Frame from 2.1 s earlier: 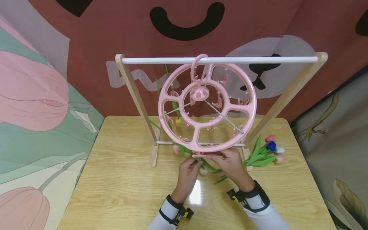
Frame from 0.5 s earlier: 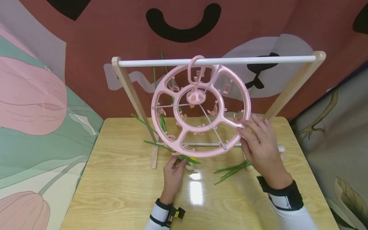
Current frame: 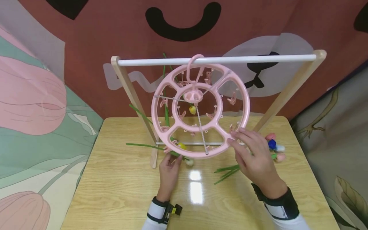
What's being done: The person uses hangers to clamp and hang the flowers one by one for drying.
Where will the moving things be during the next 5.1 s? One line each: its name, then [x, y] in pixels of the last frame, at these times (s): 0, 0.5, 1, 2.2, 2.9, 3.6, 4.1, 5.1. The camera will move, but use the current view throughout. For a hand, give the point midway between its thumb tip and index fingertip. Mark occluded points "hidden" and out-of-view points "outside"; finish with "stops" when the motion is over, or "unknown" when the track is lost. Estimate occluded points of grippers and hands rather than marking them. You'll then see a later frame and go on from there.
pink round clip hanger: [199, 109] [200, 108] [202, 108] [205, 103] stops
white tulip: [174, 153] [173, 152] [176, 153] [193, 155] stops
pink tulip: [267, 142] [267, 142] [267, 142] [257, 152] [253, 148] [248, 157] [239, 162] [214, 165]
left hand: [182, 154] [181, 151] [183, 151] [209, 180] [220, 168] [206, 170] [198, 169] [223, 169]
right hand: [234, 143] [240, 144] [261, 144] [245, 161] [237, 157] [236, 160] [247, 159] [230, 165]

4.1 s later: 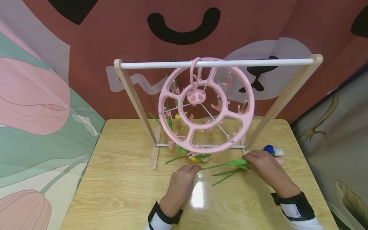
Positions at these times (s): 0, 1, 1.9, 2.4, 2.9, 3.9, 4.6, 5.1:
pink round clip hanger: [204, 105] [204, 105] [204, 105] [205, 106] [202, 106] [203, 107] [201, 106] [197, 111]
pink tulip: [237, 164] [213, 166] [207, 166] [205, 163] [205, 162] [203, 164] [200, 164] [191, 163]
left hand: [197, 171] [222, 171] [219, 168] [217, 169] [215, 168] [213, 164] [209, 163] [201, 160]
right hand: [247, 161] [229, 167] [232, 141] [229, 144] [225, 154] [215, 161] [243, 127] [235, 137]

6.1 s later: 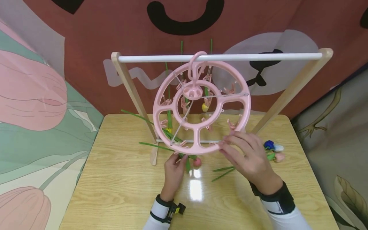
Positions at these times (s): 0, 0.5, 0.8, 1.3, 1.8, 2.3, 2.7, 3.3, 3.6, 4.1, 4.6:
pink tulip: [182, 155] [182, 150] [180, 149] [181, 153] [202, 160] stops
dark blue tulip: [266, 148] [266, 148] [266, 148] [266, 148] [256, 155] [258, 159] [255, 161] [243, 167] [235, 166] [230, 169] [217, 167]
left hand: [188, 153] [188, 148] [188, 148] [190, 152] [204, 175] [224, 174] [218, 173] [202, 172] [194, 171] [198, 170] [219, 170]
right hand: [222, 147] [245, 140] [257, 144] [248, 160] [244, 163] [244, 162] [238, 166] [238, 165] [246, 163] [240, 165] [234, 167]

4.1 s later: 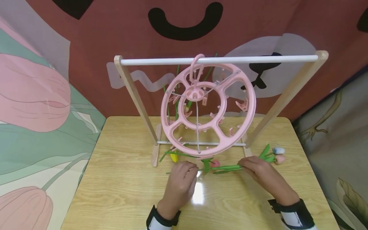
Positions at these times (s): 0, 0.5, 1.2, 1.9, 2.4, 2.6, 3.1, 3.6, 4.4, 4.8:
dark blue tulip: [227, 168] [215, 167] [210, 172] [208, 167] [205, 162] [204, 162] [203, 160] [203, 160] [199, 160] [190, 160]
left hand: [198, 172] [219, 172] [221, 171] [222, 171] [217, 166] [215, 165] [212, 162] [212, 160] [209, 163] [202, 161]
right hand: [240, 167] [235, 168] [244, 141] [235, 136] [231, 144] [228, 148] [219, 153] [215, 155] [241, 120] [239, 128]

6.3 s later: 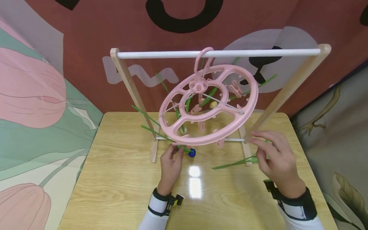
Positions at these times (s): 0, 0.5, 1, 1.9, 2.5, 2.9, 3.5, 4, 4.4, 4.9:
dark blue tulip: [178, 146] [179, 147] [185, 151] stops
pale blue tulip: [255, 157] [255, 157] [260, 153] [262, 148] [253, 155] [238, 160] [228, 162] [213, 164] [211, 167] [207, 162]
left hand: [184, 146] [185, 148] [192, 168] [220, 167] [210, 167] [198, 167] [202, 171] [218, 165] [217, 164] [215, 163]
right hand: [255, 142] [251, 151] [254, 156] [253, 154] [241, 158] [242, 158] [242, 159] [227, 165] [228, 157] [227, 135]

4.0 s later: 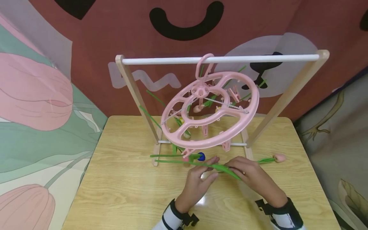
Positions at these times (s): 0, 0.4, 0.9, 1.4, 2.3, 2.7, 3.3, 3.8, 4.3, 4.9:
pale blue tulip: [213, 166] [210, 168] [206, 163] [204, 162] [205, 158] [204, 158] [199, 159] [192, 157] [185, 153] [178, 149]
left hand: [219, 169] [219, 168] [217, 167] [214, 164] [212, 159] [211, 158] [206, 159] [199, 157] [189, 151] [181, 147]
right hand: [229, 169] [230, 160] [228, 138] [225, 142] [215, 152] [219, 149] [245, 121] [239, 137] [223, 144] [218, 142]

